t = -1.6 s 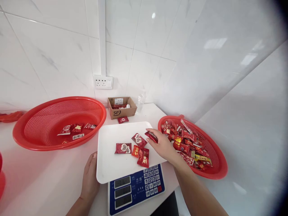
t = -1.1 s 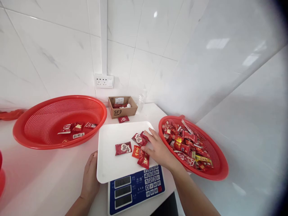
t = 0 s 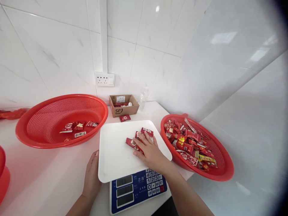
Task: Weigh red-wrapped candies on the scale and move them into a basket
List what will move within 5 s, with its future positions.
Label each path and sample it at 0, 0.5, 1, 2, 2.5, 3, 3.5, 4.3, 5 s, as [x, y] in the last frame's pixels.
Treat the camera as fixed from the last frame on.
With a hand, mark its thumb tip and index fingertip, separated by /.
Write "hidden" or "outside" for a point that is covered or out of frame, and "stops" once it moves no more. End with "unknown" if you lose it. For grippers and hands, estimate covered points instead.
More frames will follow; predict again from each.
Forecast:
dark red candy with white heart: [132, 143] [129, 149] [129, 149] [129, 149] [129, 149] [129, 149] [129, 149] [127, 149] [131, 155]
small orange-red candy: [139, 150] [141, 149] [139, 151] [140, 157] [140, 157] [140, 157] [139, 158] [142, 156] [144, 155]
red candy with gold lettering: hidden [146, 157] [143, 159] [153, 152] [157, 147] [156, 151] [153, 146] [151, 154] [151, 154]
dark red candy with white label: [147, 132] [144, 133] [142, 136] stops
right hand: [132, 153]/[132, 139] [141, 143]/[142, 132] [142, 153]/[139, 142] [153, 154]/[151, 142] [155, 148]/[155, 136] [154, 147]/[154, 139] [141, 157]/[139, 149] [132, 154]/[129, 147] [148, 153]/[143, 149]

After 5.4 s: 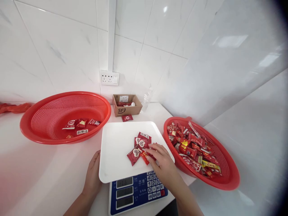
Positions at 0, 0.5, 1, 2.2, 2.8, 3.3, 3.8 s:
right hand: [149, 155]/[144, 150] [143, 155]/[141, 144] [146, 148]/[146, 138] [144, 146]/[139, 142] [151, 143]/[145, 138] [156, 144]/[144, 136] [158, 147]/[148, 141]

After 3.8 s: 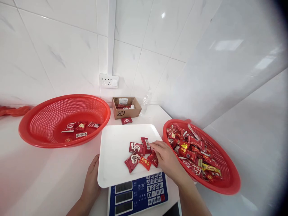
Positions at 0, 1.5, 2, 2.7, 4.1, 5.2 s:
dark red candy with white heart: [133, 161] [133, 161] [133, 161] [134, 153] hidden hidden
red candy with gold lettering: [153, 158] [153, 158] [153, 158] [161, 155] [145, 151] [144, 155]
dark red candy with white label: [146, 145] [146, 145] [146, 145] hidden [147, 139] [148, 145]
left hand: [106, 156]/[107, 151] [105, 156]/[106, 151] [94, 157]/[93, 154] [169, 162]/[161, 145] [152, 157]/[150, 140] [153, 146]/[144, 134]
right hand: [158, 150]/[147, 144] [146, 173]/[143, 155] [180, 161]/[174, 153] [177, 164]/[173, 153] stops

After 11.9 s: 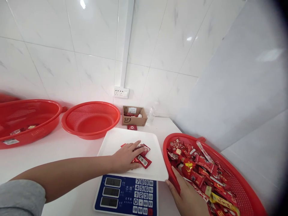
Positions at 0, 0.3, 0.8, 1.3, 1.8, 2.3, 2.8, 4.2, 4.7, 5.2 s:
dark red candy with white heart: hidden hidden [135, 135] [120, 129] [105, 124] stops
dark red candy with white heart: [144, 149] [152, 158] [152, 158] [152, 158] [158, 160] [147, 152] [105, 118] hidden hidden hidden
small orange-red candy: [123, 146] [125, 143] [129, 138] [106, 130] [87, 123] stops
red candy with gold lettering: [134, 161] [134, 163] [130, 145] hidden hidden hidden hidden [97, 119] stops
dark red candy with white label: [144, 161] [144, 161] [144, 161] [144, 161] [151, 168] [144, 154] [100, 131] hidden hidden [96, 127]
left hand: [142, 167]/[146, 149] [141, 164]/[144, 153] [135, 141]/[136, 137] [112, 116]/[111, 112] [155, 179]/[160, 158] [145, 154]/[145, 152] [108, 129]/[107, 124] unknown
right hand: [171, 179]/[172, 169] [170, 179]/[172, 168] [171, 179]/[172, 169] [171, 179]/[172, 169] [171, 179]/[171, 168] [171, 180]/[171, 169] [171, 181]/[171, 169] [175, 180]/[174, 166] [187, 192]/[176, 173] [179, 175]/[176, 172]

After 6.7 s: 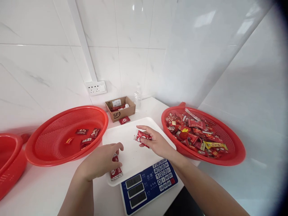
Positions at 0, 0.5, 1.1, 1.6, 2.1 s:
red candy with checkered edge: [116, 168] [119, 160] stops
red and white dotted candy packet: [143, 137] [141, 140] [139, 143] [138, 151] [143, 153]
left hand: [118, 161]/[124, 153] [127, 143]/[128, 138] [129, 139]/[126, 145] [136, 147]/[132, 158] [137, 148]/[135, 163]
right hand: [140, 139]/[136, 127] [137, 143]/[136, 138] [136, 148]/[133, 151] [136, 160]/[132, 157] [139, 156]/[136, 161]

